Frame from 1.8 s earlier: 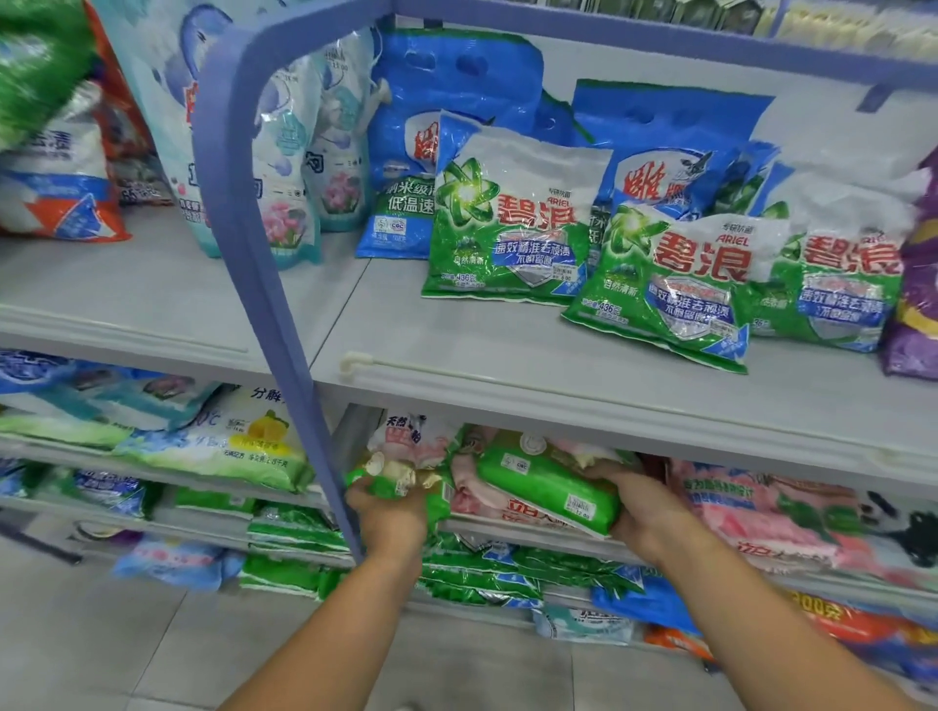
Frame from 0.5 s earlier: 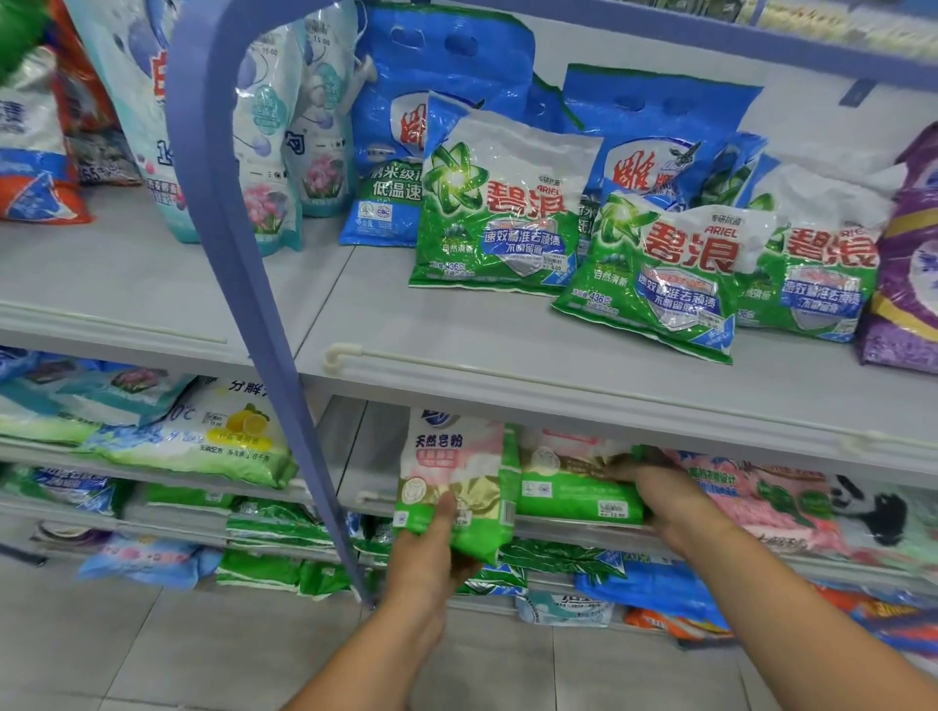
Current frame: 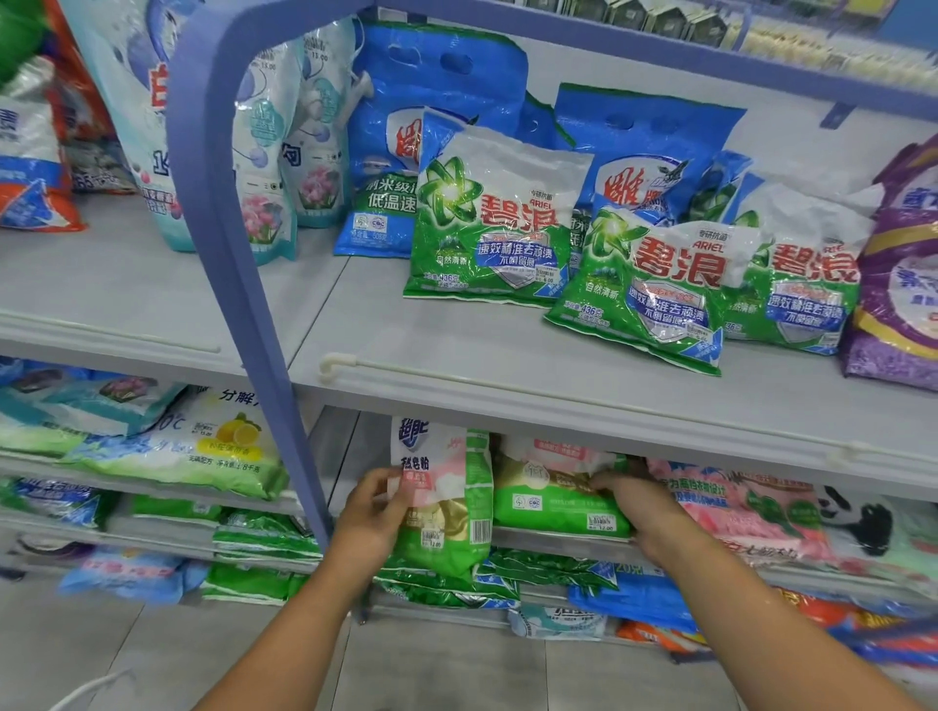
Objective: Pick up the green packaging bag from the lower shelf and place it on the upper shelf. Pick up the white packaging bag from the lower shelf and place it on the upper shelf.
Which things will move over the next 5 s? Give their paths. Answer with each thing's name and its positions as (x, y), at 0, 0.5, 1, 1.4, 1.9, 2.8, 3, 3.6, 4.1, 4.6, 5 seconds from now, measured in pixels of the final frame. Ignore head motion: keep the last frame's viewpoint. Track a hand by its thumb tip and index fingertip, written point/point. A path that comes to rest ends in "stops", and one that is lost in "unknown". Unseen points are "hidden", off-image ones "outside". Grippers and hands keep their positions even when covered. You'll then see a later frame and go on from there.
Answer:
white and green soap powder bag: (438, 491) (435, 476) (426, 501) (524, 622) outside outside outside outside outside outside outside
white and green soap powder bag: (563, 481) (552, 482) (554, 517) (689, 629) outside outside outside outside outside outside outside
left hand: (417, 482)/(407, 470) (430, 459)/(408, 462) (412, 512)/(420, 502) (525, 688)/(487, 562) outside outside outside outside outside outside outside
right hand: (580, 481)/(588, 479) (538, 454)/(550, 462) (557, 522)/(578, 502) (694, 657)/(685, 615) outside outside outside outside outside outside outside

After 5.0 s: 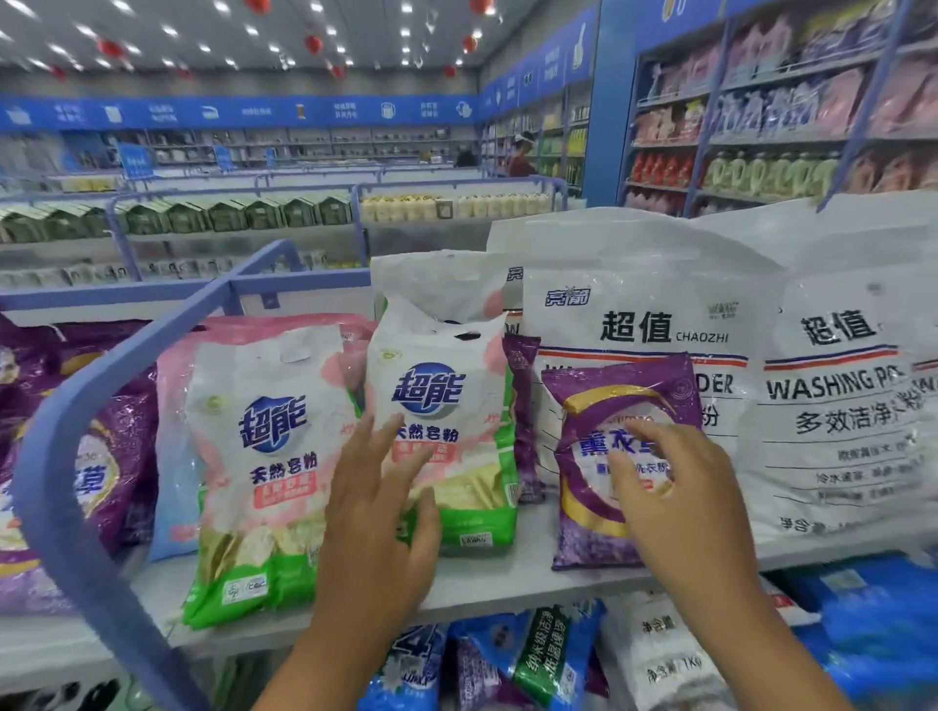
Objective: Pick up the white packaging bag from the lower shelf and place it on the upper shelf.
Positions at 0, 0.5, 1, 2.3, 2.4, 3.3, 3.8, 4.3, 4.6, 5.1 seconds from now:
purple lavender detergent bag: (522, 403) (522, 403) (551, 368) (580, 450) (579, 452) (535, 474) outside outside outside outside
purple lavender detergent bag: (627, 459) (630, 464) (645, 471) (736, 499) (740, 505) (709, 505) (314, 685) outside outside outside
left hand: (431, 495)/(436, 454) (533, 421)/(503, 428) (561, 379)/(546, 410) (619, 453)/(534, 409) (592, 458)/(536, 403) (539, 466)/(511, 446) outside outside outside outside
right hand: (611, 455)/(621, 427) (640, 484)/(697, 465) (658, 481)/(690, 475) (750, 507)/(754, 490) (756, 514)/(759, 494) (744, 499)/(727, 491) (313, 690)/(329, 693) outside outside outside

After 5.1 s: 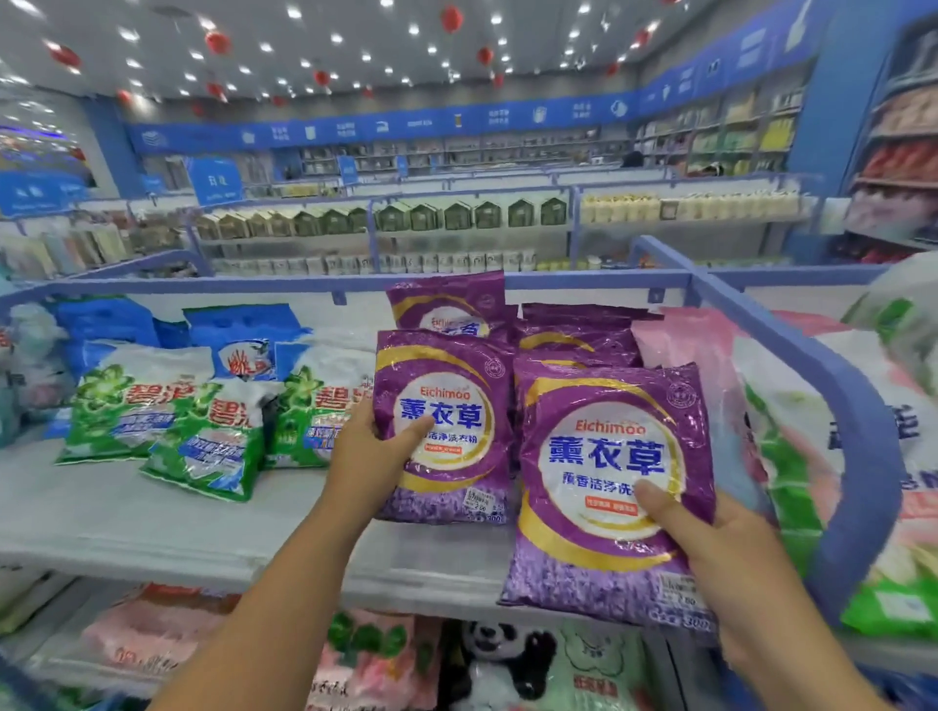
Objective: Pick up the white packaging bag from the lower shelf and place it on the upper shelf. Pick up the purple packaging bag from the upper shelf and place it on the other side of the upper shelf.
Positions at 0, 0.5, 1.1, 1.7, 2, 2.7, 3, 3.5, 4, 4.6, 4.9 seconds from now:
white and green soap powder bag: (857, 476) (857, 476) (857, 476) (857, 476) (857, 476) (857, 476) (857, 476) (847, 477) (844, 476) (883, 485) outside
purple lavender detergent bag: (443, 425) (396, 436) (485, 418) stops
purple lavender detergent bag: (611, 491) (459, 445) (423, 473) (422, 440) stops
left hand: (432, 422)/(412, 411) (381, 396)/(389, 439) (418, 463)/(376, 418) (402, 493)/(409, 443) (484, 582)/(480, 505) outside outside (881, 492)/(767, 459) (891, 465)/(775, 475) (909, 479)/(811, 464) outside/(925, 453)
right hand: (634, 490)/(629, 483) (467, 439)/(473, 452) (425, 457)/(489, 417) (436, 505)/(473, 483) (505, 597)/(551, 525) outside outside outside outside outside outside

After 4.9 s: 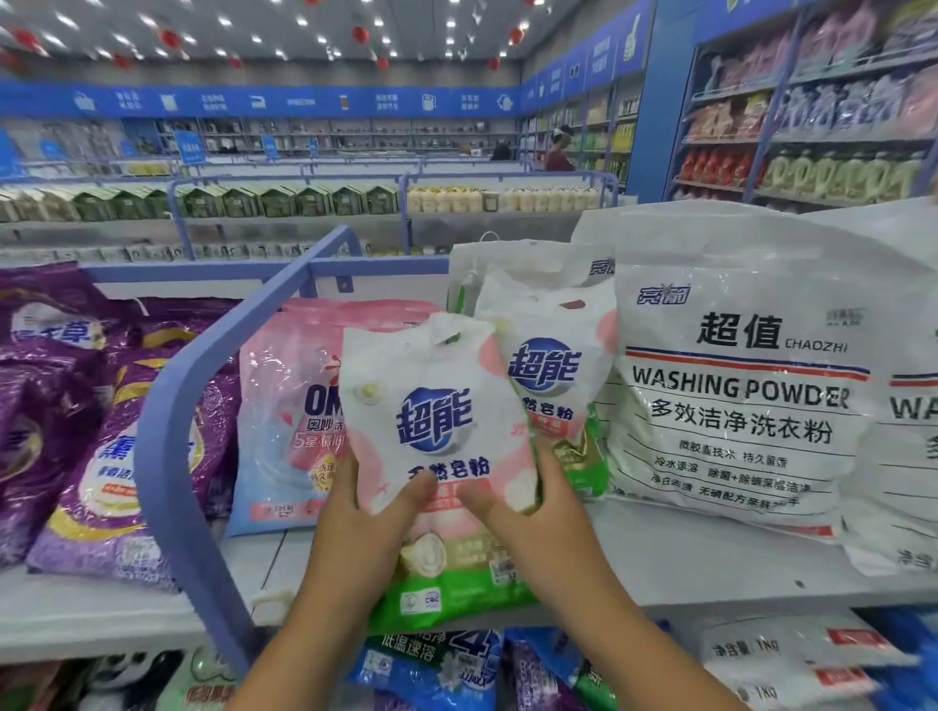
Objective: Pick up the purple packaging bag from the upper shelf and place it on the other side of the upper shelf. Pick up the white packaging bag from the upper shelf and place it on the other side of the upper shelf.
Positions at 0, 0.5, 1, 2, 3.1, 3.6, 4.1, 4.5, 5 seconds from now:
white and green soap powder bag: (443, 469) (544, 413) stops
blue Diao detergent bag: (432, 664) (432, 664) (432, 664) (432, 664) (454, 670) (439, 696) (428, 708) outside outside
blue Diao detergent bag: (564, 671) (564, 671) (564, 671) (564, 671) (580, 648) (571, 689) (572, 701) outside outside
left hand: (435, 474)/(391, 433) (534, 412)/(486, 390) (528, 435)/(476, 405) outside (439, 635)/(404, 618) (428, 665)/(417, 681) (423, 706)/(413, 698) (420, 701)/(411, 693) outside
right hand: (456, 488)/(495, 432) (575, 408)/(603, 380) (584, 414)/(602, 393) outside/(655, 670) (583, 673)/(583, 659) (570, 672)/(600, 645) (601, 696)/(607, 688) outside/(581, 710) outside

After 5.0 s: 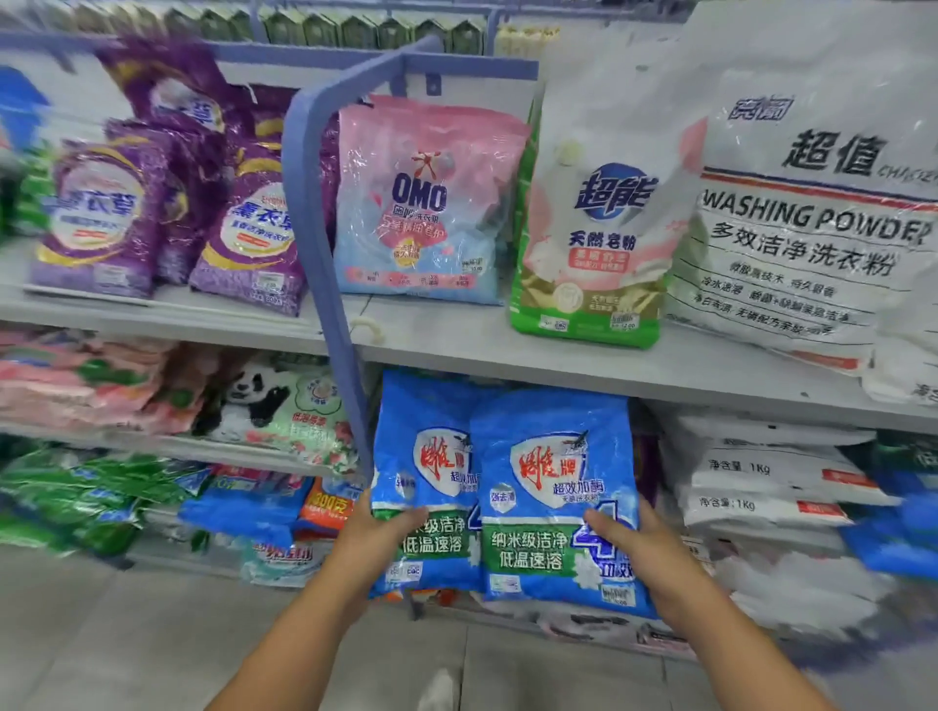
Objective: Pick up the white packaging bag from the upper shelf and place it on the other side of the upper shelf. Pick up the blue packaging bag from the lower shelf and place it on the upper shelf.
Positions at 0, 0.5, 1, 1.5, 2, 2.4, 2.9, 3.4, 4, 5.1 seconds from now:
blue Diao detergent bag: (427, 484) (138, 612) outside outside outside outside outside outside outside outside
blue Diao detergent bag: (558, 498) (346, 566) outside outside outside outside outside outside outside outside
green and white Ariel bag: outside outside outside outside outside outside outside outside outside (7, 176)
left hand: (437, 503)/(409, 480) (173, 627)/(156, 597) outside outside outside outside outside outside outside outside
right hand: (583, 518)/(586, 493) (383, 573)/(397, 542) (5, 538)/(75, 503) outside outside outside outside outside outside (41, 155)/(45, 139)

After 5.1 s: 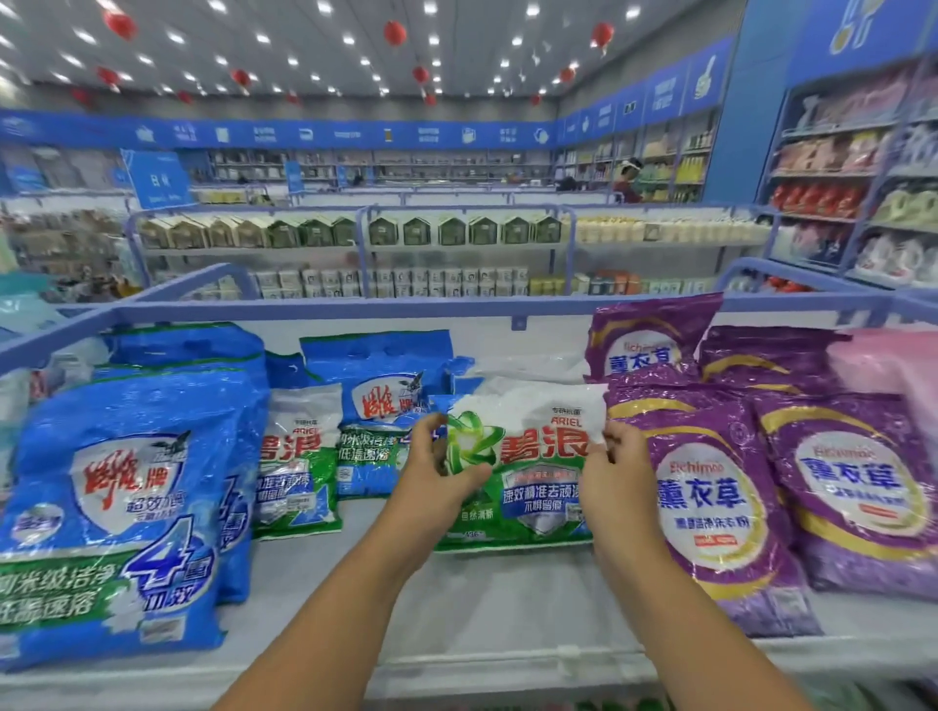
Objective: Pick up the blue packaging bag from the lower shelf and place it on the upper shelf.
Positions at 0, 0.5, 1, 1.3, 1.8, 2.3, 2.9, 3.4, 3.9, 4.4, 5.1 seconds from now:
blue Diao detergent bag: (242, 491) (242, 491) (242, 491) (242, 491) (242, 491) (242, 491) (242, 491) (242, 491) (242, 491) (242, 491) (152, 437)
blue Diao detergent bag: (117, 516) (117, 516) (117, 516) (117, 516) (117, 516) (117, 516) (117, 516) (125, 524) (362, 419) (365, 424) (335, 430)
green and white Ariel bag: (520, 466) (516, 485) (526, 487) (497, 410) stops
green and white Ariel bag: (296, 459) (297, 444) (304, 445) (380, 484) (452, 461) (528, 505) (555, 514) stops
left hand: (489, 471)/(452, 416) (343, 472)/(296, 459) (333, 467)/(316, 484) (433, 515)/(425, 523) (406, 496)/(390, 483) (491, 541)/(454, 519) (249, 527)/(230, 510) (71, 540)/(52, 552) (317, 484)/(295, 409) (342, 472)/(322, 415) (106, 440)/(96, 429)
right hand: (597, 440)/(591, 419) (508, 471)/(534, 405) (434, 497)/(462, 422) (404, 474)/(413, 499) (518, 442)/(504, 440) (581, 472)/(620, 415) (365, 520)/(371, 458) (158, 558)/(183, 545) (392, 457)/(414, 437) (394, 461)/(415, 397) (199, 462)/(220, 449)

